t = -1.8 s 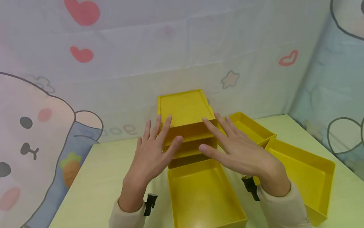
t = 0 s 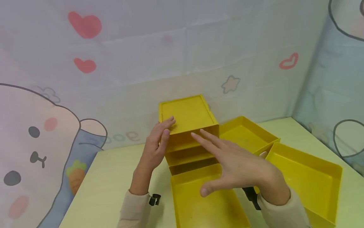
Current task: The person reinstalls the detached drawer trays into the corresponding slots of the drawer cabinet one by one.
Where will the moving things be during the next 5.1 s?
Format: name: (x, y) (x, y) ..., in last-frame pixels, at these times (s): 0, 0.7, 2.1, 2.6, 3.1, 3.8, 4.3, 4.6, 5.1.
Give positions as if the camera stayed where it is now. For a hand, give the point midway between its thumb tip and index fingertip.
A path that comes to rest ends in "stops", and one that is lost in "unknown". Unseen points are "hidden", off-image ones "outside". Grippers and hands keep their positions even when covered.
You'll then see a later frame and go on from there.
yellow drawer tray: (208, 203) (208, 203) (203, 195) hidden hidden (203, 192) (202, 187) (201, 186) (198, 180)
right hand: (193, 157) (189, 162) outside unknown

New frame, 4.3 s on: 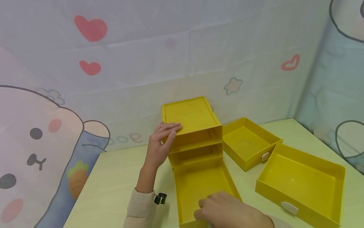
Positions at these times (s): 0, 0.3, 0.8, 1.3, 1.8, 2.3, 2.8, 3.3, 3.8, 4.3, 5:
yellow drawer tray: (206, 188) (204, 187) (201, 181) (199, 177) (201, 177) (199, 176) (198, 175) (197, 174) (196, 174) (194, 174) (194, 169)
right hand: (204, 219) (205, 212) (202, 202) (201, 196) (203, 192) (203, 188) (201, 188) (194, 186) (196, 186) (197, 185) (197, 183)

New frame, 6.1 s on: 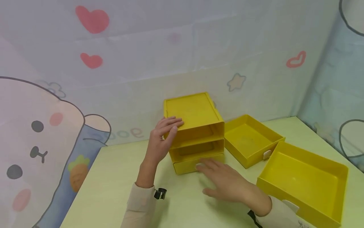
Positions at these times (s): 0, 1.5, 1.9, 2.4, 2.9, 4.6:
right hand: (197, 175) (269, 189) (274, 193) (274, 192) (277, 201) unknown

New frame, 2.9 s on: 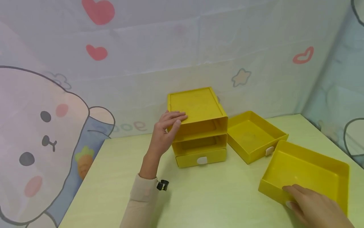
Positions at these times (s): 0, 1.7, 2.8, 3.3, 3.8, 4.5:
yellow drawer tray: (306, 176) hidden hidden hidden hidden (208, 178)

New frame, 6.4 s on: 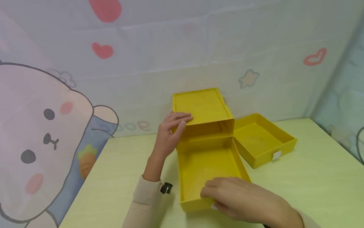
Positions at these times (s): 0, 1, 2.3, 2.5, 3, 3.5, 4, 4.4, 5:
yellow drawer tray: hidden (210, 169) (209, 164) (209, 163) (206, 161) stops

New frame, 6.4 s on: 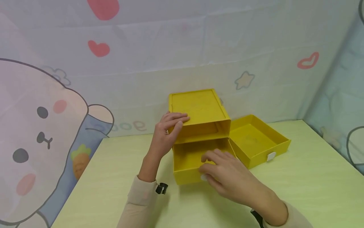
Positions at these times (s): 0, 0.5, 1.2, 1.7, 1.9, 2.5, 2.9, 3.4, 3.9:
yellow drawer tray: (198, 160) (199, 158) (198, 157) (198, 155) (199, 154) (200, 151) (200, 148) stops
right hand: (199, 172) (198, 172) (199, 168) (200, 166) (200, 165) (202, 165) (202, 166) (204, 165) (231, 151)

